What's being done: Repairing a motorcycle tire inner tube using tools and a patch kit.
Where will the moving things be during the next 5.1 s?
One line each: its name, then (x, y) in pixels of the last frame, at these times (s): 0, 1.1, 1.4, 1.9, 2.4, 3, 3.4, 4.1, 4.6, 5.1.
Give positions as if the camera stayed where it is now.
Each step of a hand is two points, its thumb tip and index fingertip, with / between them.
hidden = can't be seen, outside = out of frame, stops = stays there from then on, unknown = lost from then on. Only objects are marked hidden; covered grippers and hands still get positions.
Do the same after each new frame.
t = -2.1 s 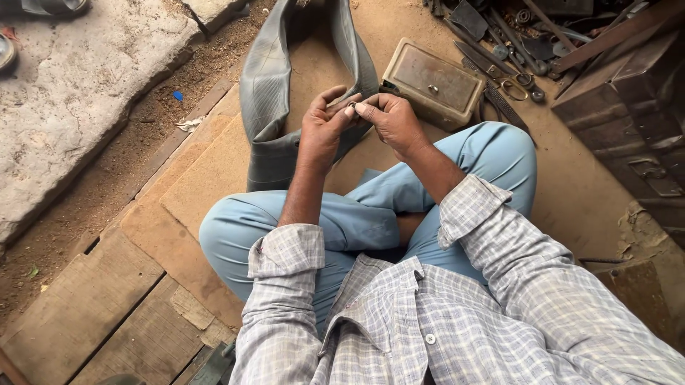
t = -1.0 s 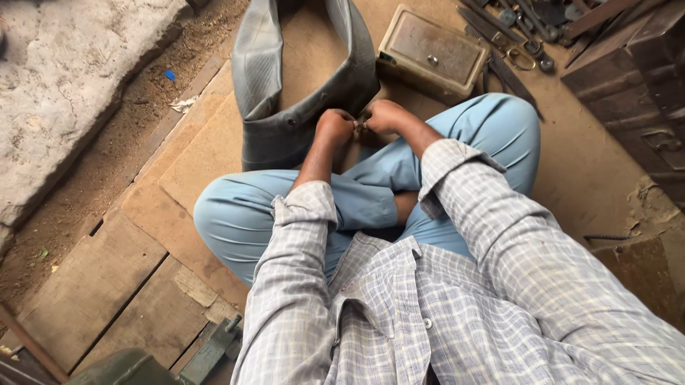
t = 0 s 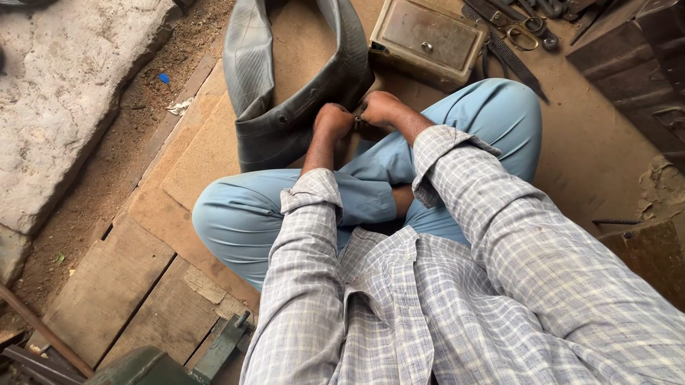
small metal valve stem: (356, 118) (362, 119) (361, 118) (361, 119) (359, 108) (352, 102) (353, 101) (353, 95) stops
left hand: (349, 120)/(351, 116) (352, 118)/(347, 119) (352, 117)/(346, 117) (353, 119)/(346, 119) (357, 110)/(351, 112) (348, 101)/(348, 104) (349, 95)/(351, 99) (350, 91)/(351, 88) stops
right hand: (363, 119)/(366, 113) (371, 116)/(368, 120) (368, 117)/(367, 116) (366, 120)/(368, 118) (367, 110)/(367, 107) (355, 99)/(356, 97) (358, 97)/(359, 99) (359, 90)/(357, 91) stops

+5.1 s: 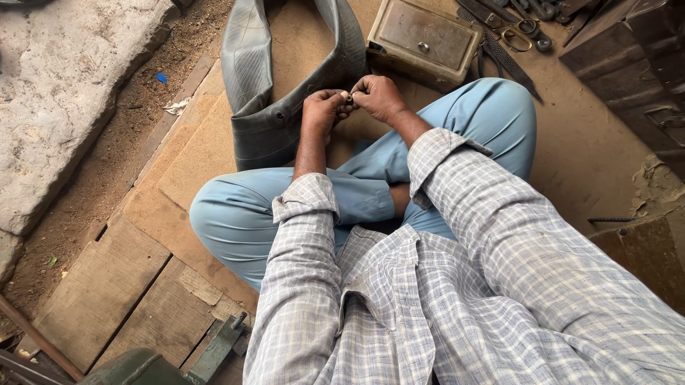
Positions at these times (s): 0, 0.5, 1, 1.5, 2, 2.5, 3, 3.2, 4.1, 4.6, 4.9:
small metal valve stem: (349, 99) (349, 96) (348, 90) (349, 93) (349, 95) (333, 94) (328, 93) (333, 93) (330, 84) stops
small metal nut: (423, 46) (423, 46) (423, 46) (423, 46) (423, 46) (423, 46) (423, 46) (423, 46) hidden hidden (390, 65)
left hand: (345, 93)/(347, 93) (343, 97)/(346, 93) (345, 90)/(351, 99) (346, 96)/(350, 102) (347, 93)/(347, 95) (329, 89)/(326, 98) (325, 88)/(332, 86) (326, 86)/(332, 85) (326, 89)/(333, 80) (323, 84)/(331, 79) (332, 89)/(331, 89)
right hand: (355, 93)/(355, 94) (354, 96)/(357, 94) (352, 94)/(355, 92) (357, 89)/(358, 87) (350, 99)/(346, 88) (364, 83)/(364, 80) (372, 99)/(376, 93) (377, 35)/(388, 26) (412, 53)/(417, 49) (399, 58)/(398, 58) (396, 55)/(390, 63)

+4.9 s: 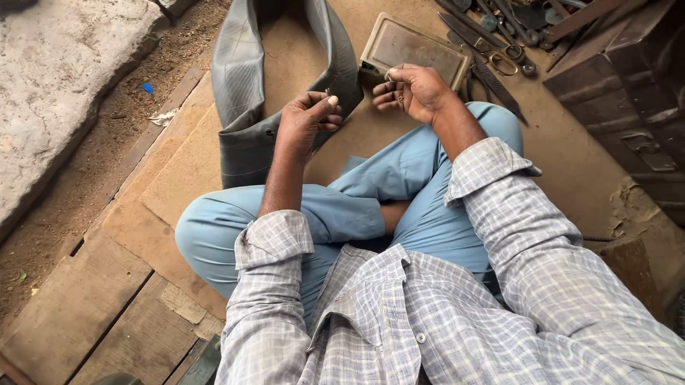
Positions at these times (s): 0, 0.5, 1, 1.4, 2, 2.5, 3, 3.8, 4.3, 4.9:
small metal nut: (387, 78) (379, 79) hidden hidden hidden hidden (525, 46) hidden hidden hidden
left hand: (333, 98)/(332, 98) (344, 107)/(346, 99) (361, 112)/(349, 95) (344, 107)/(335, 101) (345, 107)/(336, 100) (347, 114)/(336, 106) stops
right hand: (393, 70)/(387, 77) (386, 71)/(379, 75) (380, 88)/(377, 104) (375, 99)/(369, 95) (454, 38)/(445, 46) (523, 69)/(526, 73) outside/(521, 21) (424, 111)/(406, 97) (396, 110)/(392, 107) (396, 126)/(394, 125)

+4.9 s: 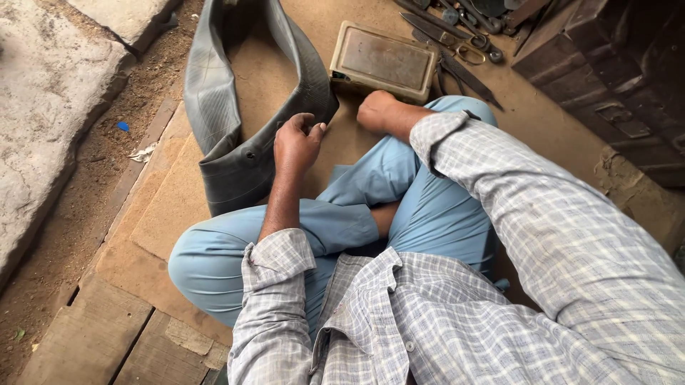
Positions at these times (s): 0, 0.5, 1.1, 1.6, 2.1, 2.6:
hinged tin patch kit box: (384, 63) (389, 64) (384, 66) (391, 64) (411, 68) (411, 68)
gray rubber inner tube: (254, 107) (254, 107) (257, 104) (262, 97) stops
left hand: (324, 126)/(311, 118) (321, 123)/(309, 116) (295, 125)/(278, 116) stops
right hand: (376, 125)/(374, 124) (397, 56)/(395, 53) (428, 24)/(421, 19) (379, 102)/(380, 27) (439, 53)/(455, 19) (457, 92)/(460, 73)

